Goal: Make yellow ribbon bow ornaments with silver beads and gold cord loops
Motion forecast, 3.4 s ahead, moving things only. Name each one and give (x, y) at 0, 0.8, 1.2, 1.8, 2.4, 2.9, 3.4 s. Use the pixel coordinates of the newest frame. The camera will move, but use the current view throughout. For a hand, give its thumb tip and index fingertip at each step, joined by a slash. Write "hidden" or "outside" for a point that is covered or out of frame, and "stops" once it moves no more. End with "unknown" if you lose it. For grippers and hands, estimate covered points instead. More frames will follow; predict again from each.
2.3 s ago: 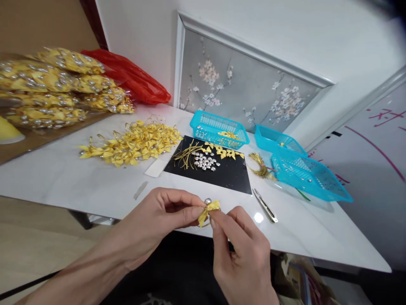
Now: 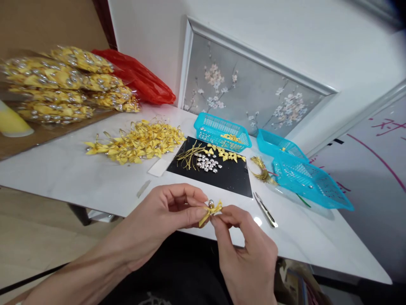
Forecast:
yellow ribbon bow with silver bead and gold cord loop: (211, 212) (204, 206) (198, 187) (202, 194) (208, 194) (195, 177) (206, 201)
left hand: (214, 211)/(211, 207) (206, 203)/(203, 205) (193, 186)/(187, 189) (202, 190)/(187, 193) (204, 195)/(193, 201) (192, 182)/(182, 192) (205, 196)/(195, 200)
right hand: (219, 216)/(217, 215) (216, 205)/(204, 205) (230, 267)/(220, 267) (270, 239)/(264, 233) (215, 202)/(205, 205) unknown

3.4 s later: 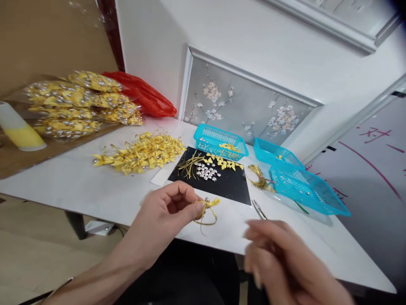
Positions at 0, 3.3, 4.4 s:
left hand: (206, 202)/(197, 206) (210, 217)/(209, 226) (209, 209)/(203, 219)

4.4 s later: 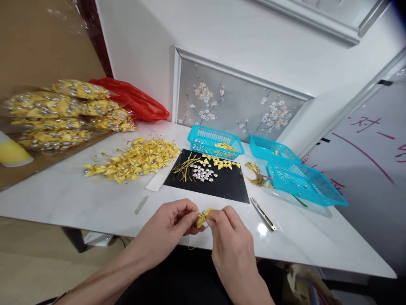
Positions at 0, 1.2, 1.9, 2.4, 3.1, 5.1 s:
yellow ribbon bow with silver bead and gold cord loop: (204, 218) (205, 219) (199, 208) (196, 213) (196, 210) (208, 220)
left hand: (204, 213)/(199, 224) (207, 218)/(207, 228) (197, 204)/(190, 219) (198, 205)/(184, 220) (196, 205)/(181, 213) (201, 217)/(183, 235)
right hand: (216, 220)/(206, 221) (214, 220)/(204, 216) (239, 203)/(234, 213) (242, 208)/(238, 222) (249, 213)/(245, 219) (283, 215)/(274, 208)

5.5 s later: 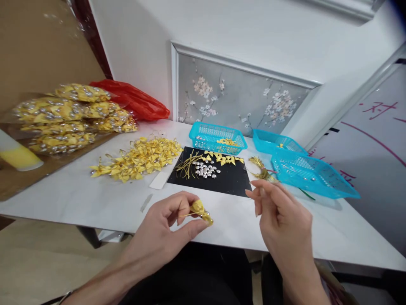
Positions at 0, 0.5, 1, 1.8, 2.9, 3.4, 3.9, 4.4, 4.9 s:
yellow ribbon bow with silver bead and gold cord loop: (200, 211) (200, 212) (195, 206) (201, 213) (202, 213) (202, 210) (207, 209) (211, 213) (211, 215)
metal thread snips: (275, 217) (275, 217) (275, 217) (268, 202) (213, 220) (230, 204) (263, 212) (271, 209) (271, 209)
left hand: (203, 216)/(177, 224) (202, 206)/(189, 209) (197, 199)/(183, 203) (205, 213)/(206, 203) (200, 214)/(203, 209) (205, 213)/(201, 204) (207, 208)/(205, 198) (207, 212)/(211, 209) (202, 215)/(213, 214)
right hand: (264, 194)/(251, 188) (271, 208)/(255, 199) (314, 202)/(297, 197) (268, 201)/(269, 206) (218, 229)/(209, 218) (236, 210)/(227, 202) (252, 203)/(247, 196) (222, 212)/(214, 216) (221, 211)/(212, 218)

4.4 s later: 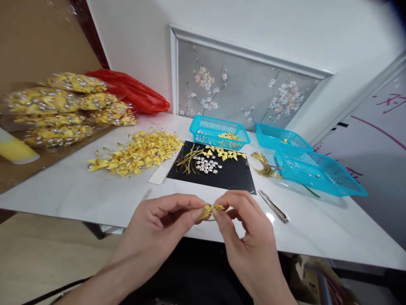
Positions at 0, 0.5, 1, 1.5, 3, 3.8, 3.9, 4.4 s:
yellow ribbon bow with silver bead and gold cord loop: (210, 211) (209, 213) (212, 209) (213, 214) (213, 194) (218, 200) stops
metal thread snips: (274, 207) (274, 207) (274, 207) (274, 207) (227, 208) (224, 211) (224, 211) (221, 216)
left hand: (205, 211)/(210, 208) (201, 214)/(212, 212) (205, 210)/(205, 202) (210, 214)/(215, 208) (212, 200)/(210, 191) (214, 206)/(214, 198) stops
right hand: (222, 210)/(213, 214) (221, 209)/(211, 216) (224, 215)/(223, 209) (224, 213)/(221, 215) (230, 208)/(217, 221) (224, 209)/(222, 233) (224, 209)/(222, 233) (227, 211)/(220, 238)

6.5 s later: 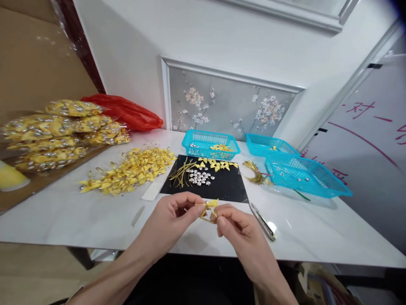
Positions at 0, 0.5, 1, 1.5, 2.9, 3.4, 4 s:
yellow ribbon bow with silver bead and gold cord loop: (210, 208) (207, 203) (193, 199) (185, 197) (178, 202) (184, 199) (183, 197)
left hand: (207, 205)/(207, 212) (202, 211)/(198, 220) (196, 203)/(183, 215) (189, 201)/(178, 212) (180, 207)/(170, 214) (187, 207)/(179, 213) (184, 205)/(174, 213)
right hand: (218, 215)/(213, 224) (216, 209)/(210, 210) (206, 209)/(203, 218) (210, 211)/(209, 205) (205, 210)/(202, 209) (204, 221)/(206, 227) (215, 208)/(217, 214)

